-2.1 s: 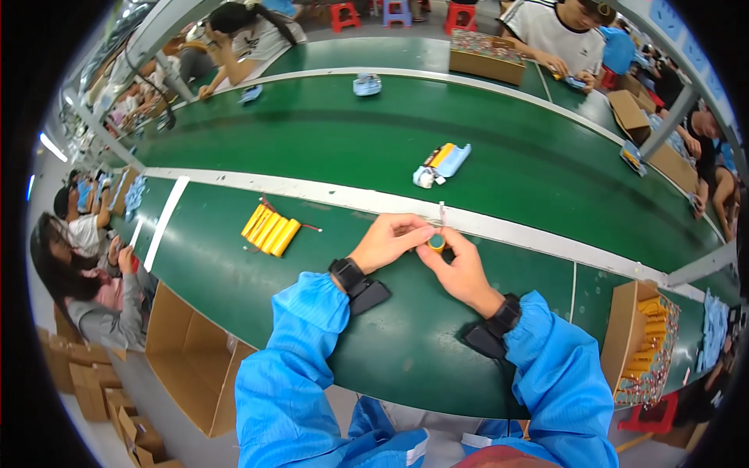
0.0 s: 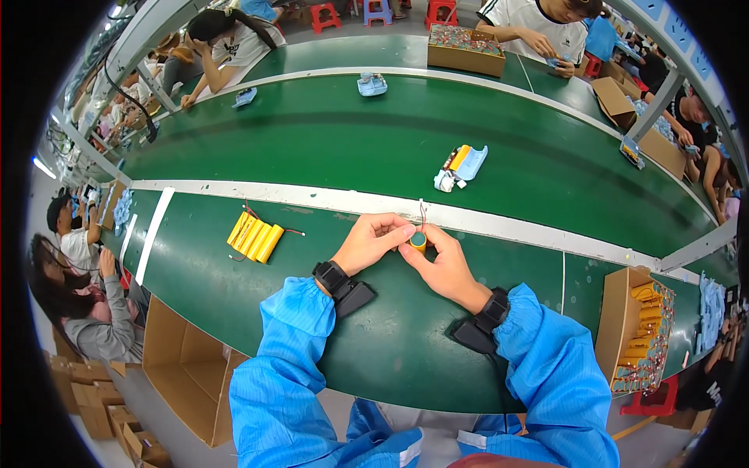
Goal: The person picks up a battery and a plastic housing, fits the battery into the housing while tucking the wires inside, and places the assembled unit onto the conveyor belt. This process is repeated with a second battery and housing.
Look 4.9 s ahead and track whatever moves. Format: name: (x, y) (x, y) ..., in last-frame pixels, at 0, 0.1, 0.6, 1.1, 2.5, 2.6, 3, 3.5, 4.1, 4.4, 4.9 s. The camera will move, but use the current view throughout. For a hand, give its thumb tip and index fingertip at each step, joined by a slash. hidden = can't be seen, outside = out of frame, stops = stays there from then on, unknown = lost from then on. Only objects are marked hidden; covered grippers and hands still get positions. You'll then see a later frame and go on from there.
yellow cylindrical battery with wires: (418, 241) (418, 241) (413, 245) (413, 251) (450, 246) (447, 247) (448, 255) (450, 260) (452, 273) (451, 276) (451, 283)
light blue plastic housing: (372, 85) (372, 85) (372, 85) (372, 85) (412, 229) (416, 228) (422, 229) (430, 233) (432, 233) (434, 235) (436, 238)
left hand: (410, 229)/(414, 230) (409, 229)/(413, 230) (378, 130)/(374, 115) (373, 109)/(373, 99) (400, 225)/(387, 204) (406, 231)/(393, 211) (420, 235)/(406, 219) (427, 235)/(412, 220) (426, 238)/(417, 222) (427, 244)/(418, 224) (425, 250)/(419, 227)

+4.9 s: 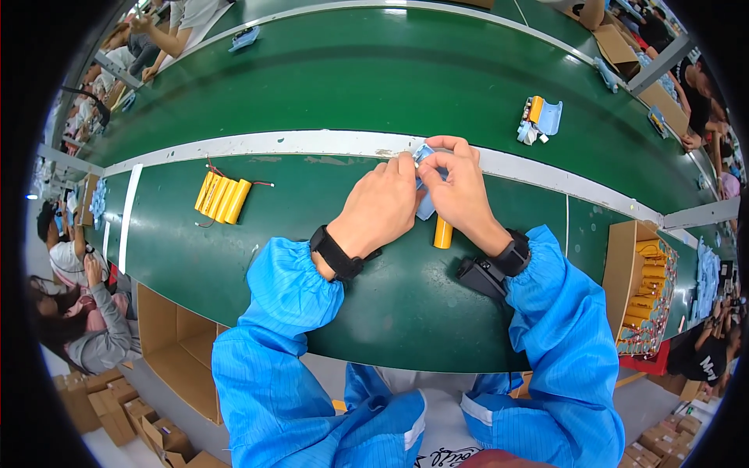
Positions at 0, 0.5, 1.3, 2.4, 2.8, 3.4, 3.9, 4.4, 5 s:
yellow cylindrical battery with wires: (444, 229) (445, 232) (450, 169) (421, 152) (421, 161) (422, 167) (418, 168) (417, 171) (422, 163)
light blue plastic housing: (425, 179) (426, 184) (412, 166) (418, 162) (409, 166) (412, 169) (410, 169) (408, 173) (420, 177)
left hand: (413, 192)/(404, 167) (420, 199)/(406, 176) (407, 175)/(383, 164) (411, 187)/(391, 158) (391, 197)/(389, 157) (384, 197)/(401, 171) (378, 198)/(402, 173) (377, 199)/(397, 175) (401, 202)/(404, 170)
right hand: (421, 170)/(421, 172) (421, 171)/(420, 176) (446, 183)/(449, 162) (411, 174)/(414, 147) (406, 184)/(403, 165) (407, 187)/(406, 168) (402, 193)/(412, 159) stops

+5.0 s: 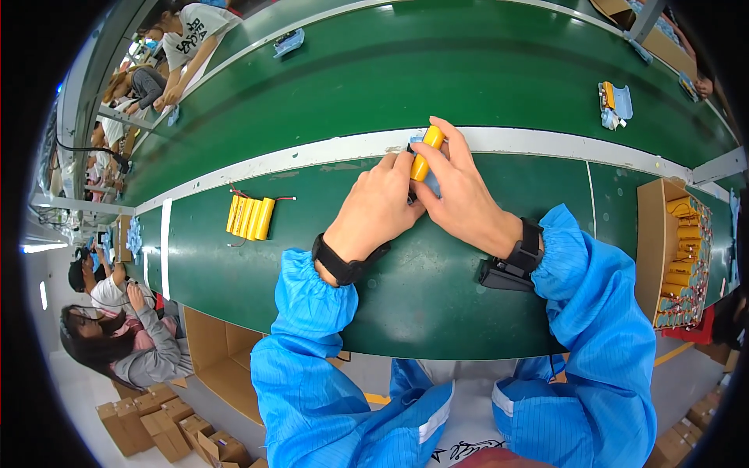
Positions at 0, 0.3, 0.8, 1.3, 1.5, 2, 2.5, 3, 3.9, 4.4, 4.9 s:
yellow cylindrical battery with wires: (426, 153) (426, 158) (427, 164) (421, 162) (420, 162) (422, 165) (418, 164) stops
light blue plastic housing: (426, 167) (418, 167) (416, 168) (417, 168) (415, 169) (417, 170) (413, 170) (410, 172) (423, 172) stops
left hand: (414, 194)/(411, 163) (405, 198)/(405, 164) (392, 192)/(405, 165) (386, 194)/(401, 177) (389, 193)/(402, 179) (389, 194)/(399, 185) (388, 193)/(399, 184) (402, 166)/(396, 154) (415, 182)/(410, 162) stops
right hand: (417, 182)/(417, 147) (415, 185)/(416, 153) (420, 190)/(415, 159) (412, 192)/(416, 156) (413, 192)/(412, 163) (414, 193)/(415, 152) (414, 193)/(407, 161) (413, 198)/(411, 159) (419, 198)/(412, 156) (424, 201)/(411, 161) (422, 195)/(412, 158)

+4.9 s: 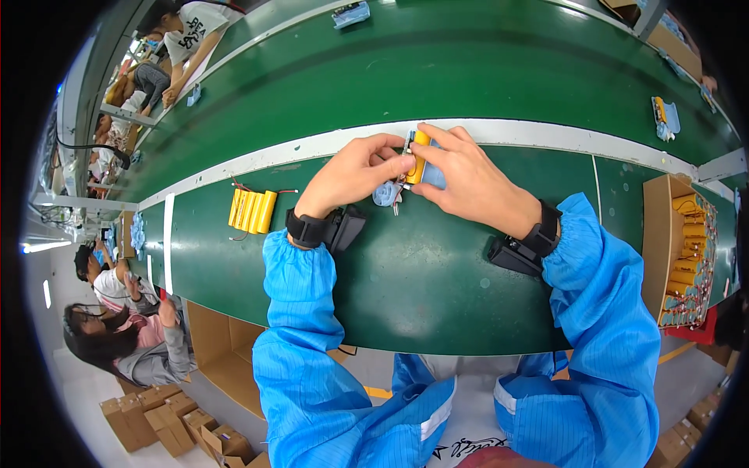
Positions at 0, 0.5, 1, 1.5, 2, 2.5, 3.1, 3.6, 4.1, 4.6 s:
yellow cylindrical battery with wires: (418, 157) (385, 131) (387, 131) (390, 135) (389, 135) (393, 135) (395, 136) (353, 76) (376, 60) (376, 60)
light blue plastic housing: (423, 166) (396, 142) (397, 141) (399, 142) (399, 143) (403, 143) (405, 145) (363, 81) (378, 68) (378, 68)
yellow cylindrical battery with wires: (267, 212) (267, 212) (267, 212) (267, 212) (267, 212) (267, 212) (267, 212) (267, 212) (268, 209) (421, 145)
left hand: (419, 168)/(407, 155) (395, 149)/(381, 138) (388, 142)/(378, 125) (385, 144)/(377, 129) (379, 146)/(376, 129) (380, 145)/(379, 124) (393, 154)/(382, 132) (356, 93)/(342, 78) (280, 215)/(261, 206) (431, 165)/(428, 170)
right hand: (425, 187)/(415, 150) (423, 172)/(418, 139) (423, 176)/(414, 146) (423, 175)/(414, 145) (425, 173)/(414, 146) (425, 172)/(414, 147) (425, 169)/(414, 141) (427, 154)/(426, 132) (428, 156)/(424, 141) (426, 146)/(420, 142)

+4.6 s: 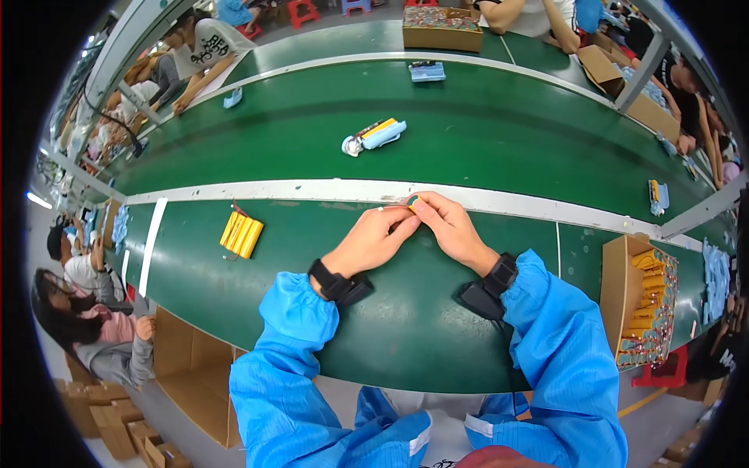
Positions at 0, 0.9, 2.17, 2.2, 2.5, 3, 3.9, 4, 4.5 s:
yellow cylindrical battery with wires: (413, 204) hidden (418, 211) (401, 214) (411, 209) (414, 206) (414, 210) (417, 212) (420, 213)
light blue plastic housing: (427, 73) (443, 74) (371, 218) (354, 223) (360, 219) stops
left hand: (418, 222)/(414, 226) (412, 207)/(408, 222) (155, 349)/(129, 323) (154, 421)/(102, 403) outside outside (234, 389)/(238, 388) (286, 411)/(293, 412) (355, 433)/(366, 428)
right hand: (415, 205)/(410, 201) (458, 86)/(455, 77) (394, 227)/(390, 214) (391, 227)/(387, 215) (393, 222)/(390, 216) (395, 220)/(397, 218) (402, 221)/(404, 217) stops

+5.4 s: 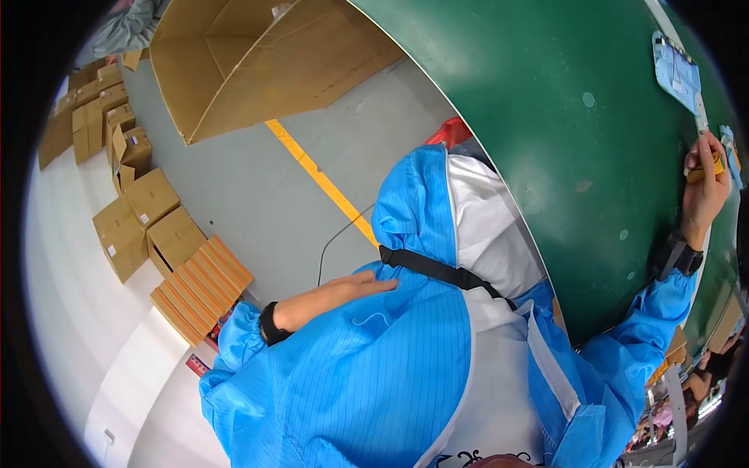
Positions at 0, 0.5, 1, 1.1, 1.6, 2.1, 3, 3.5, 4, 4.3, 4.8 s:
yellow cylindrical battery with wires: (706, 170) (695, 167) (697, 160) (701, 165) (698, 187) (705, 199) (686, 152) (651, 131) (643, 130) (635, 121) (642, 124)
left hand: (377, 300)/(392, 285) (414, 228)/(411, 233) (398, 234)/(388, 227) (402, 236)/(393, 226) (518, 184)/(535, 160) (652, 85)/(675, 40) (663, 70)/(672, 42) (655, 69)/(660, 42) (650, 67)/(662, 46) (650, 69)/(665, 49) (651, 73)/(671, 53)
right hand: (704, 144)/(699, 129) (691, 136)/(688, 122) (693, 134)/(689, 120) (694, 135)/(689, 122) (718, 168)/(708, 164) (727, 190)/(723, 178) (709, 116)/(698, 103) (669, 66)/(663, 62) (659, 63)/(653, 58) (658, 59)/(652, 55) (664, 64)/(655, 61)

